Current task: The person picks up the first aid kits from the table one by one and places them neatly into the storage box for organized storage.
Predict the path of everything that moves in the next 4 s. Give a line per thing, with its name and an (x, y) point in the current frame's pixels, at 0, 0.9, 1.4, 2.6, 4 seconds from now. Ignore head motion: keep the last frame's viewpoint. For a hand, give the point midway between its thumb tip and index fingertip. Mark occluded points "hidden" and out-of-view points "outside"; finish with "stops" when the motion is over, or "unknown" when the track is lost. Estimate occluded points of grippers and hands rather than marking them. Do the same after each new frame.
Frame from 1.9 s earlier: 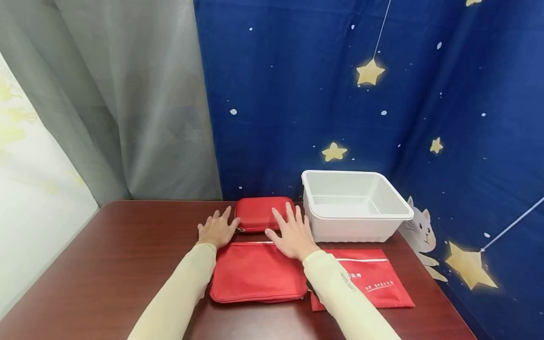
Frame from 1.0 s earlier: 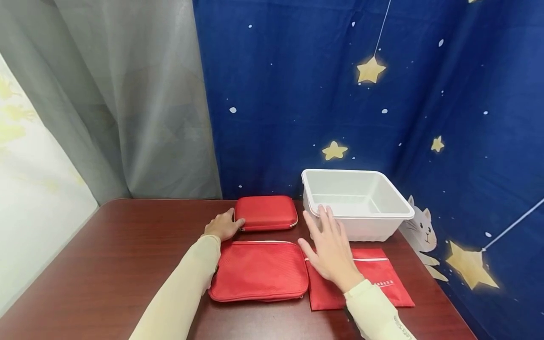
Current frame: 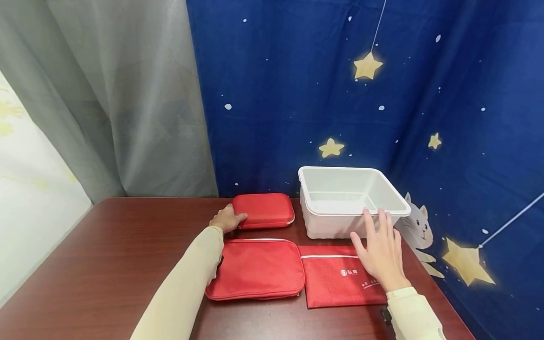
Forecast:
small red hard-shell first aid case: (264, 210) (264, 210) (265, 209) (267, 208) (265, 176)
left hand: (235, 212) (234, 216) (240, 219) (241, 206) (232, 179)
right hand: (355, 223) (369, 216) stops

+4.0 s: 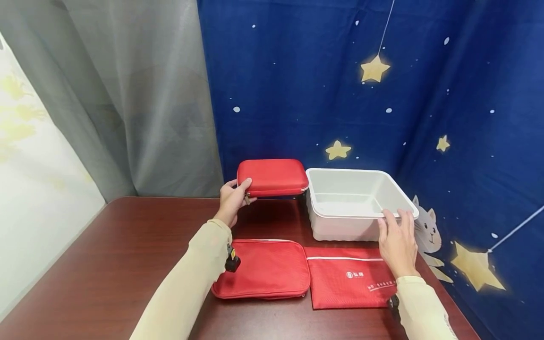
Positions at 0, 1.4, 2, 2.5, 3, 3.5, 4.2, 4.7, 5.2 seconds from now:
small red hard-shell first aid case: (272, 178) (314, 178) (326, 183) (333, 189) (329, 192) (345, 207) stops
left hand: (240, 180) (283, 175) (297, 177) (305, 182) (310, 183) (298, 185) (278, 190) (257, 199) (238, 210)

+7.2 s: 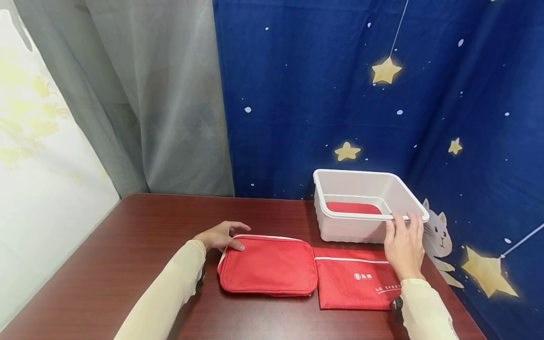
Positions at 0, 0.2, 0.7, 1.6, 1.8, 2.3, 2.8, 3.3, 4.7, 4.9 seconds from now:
red soft zippered first aid bag: (269, 265) (269, 264) (271, 258) (271, 245) (271, 240) (273, 228) (286, 213) (303, 197) (325, 187) (326, 190)
left hand: (242, 240) (243, 236) (241, 230) (241, 218) (240, 215) (240, 204) (249, 191) (260, 181) (284, 175) (288, 175)

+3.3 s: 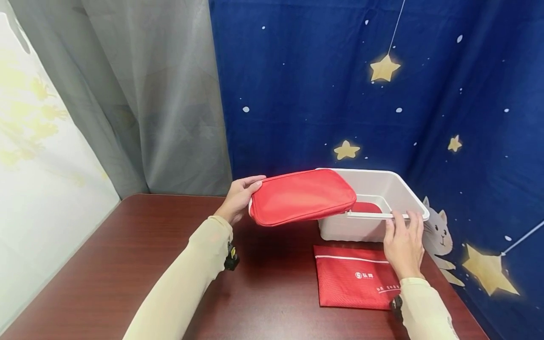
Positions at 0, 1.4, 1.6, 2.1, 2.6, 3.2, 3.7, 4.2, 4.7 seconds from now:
red soft zippered first aid bag: (302, 196) (324, 186) (325, 189) (331, 192) (338, 193) (347, 195) stops
left hand: (258, 180) (283, 174) (286, 174) (294, 173) (301, 176) (315, 184) (316, 188) (302, 209) (309, 226)

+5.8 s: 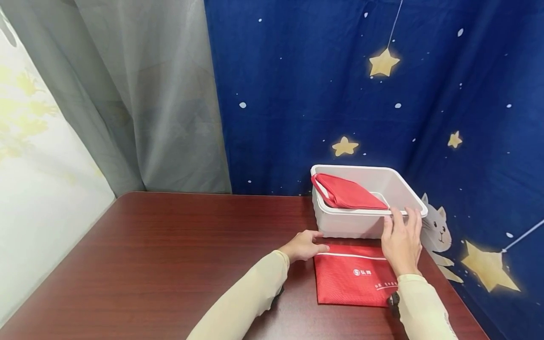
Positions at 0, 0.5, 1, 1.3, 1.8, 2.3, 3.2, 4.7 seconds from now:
flat red pouch with white lettering: (364, 275) (364, 275) (365, 276) (365, 276) (366, 275) (367, 276) (357, 273) (328, 268)
left hand: (322, 243) (323, 255) (322, 255) (322, 254) (325, 258) (327, 260) (319, 254) (293, 239)

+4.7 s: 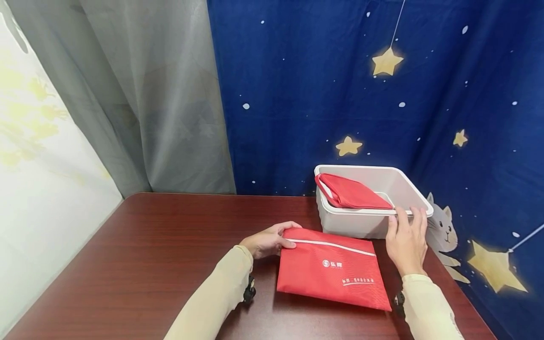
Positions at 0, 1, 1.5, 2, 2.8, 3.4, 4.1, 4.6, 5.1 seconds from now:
flat red pouch with white lettering: (332, 267) (324, 263) (331, 237) (336, 217) (330, 195) (333, 188) (341, 188) (350, 190) (353, 190)
left hand: (296, 239) (285, 230) (285, 216) (287, 203) (283, 184) (284, 178) (292, 179) (303, 179) (295, 183)

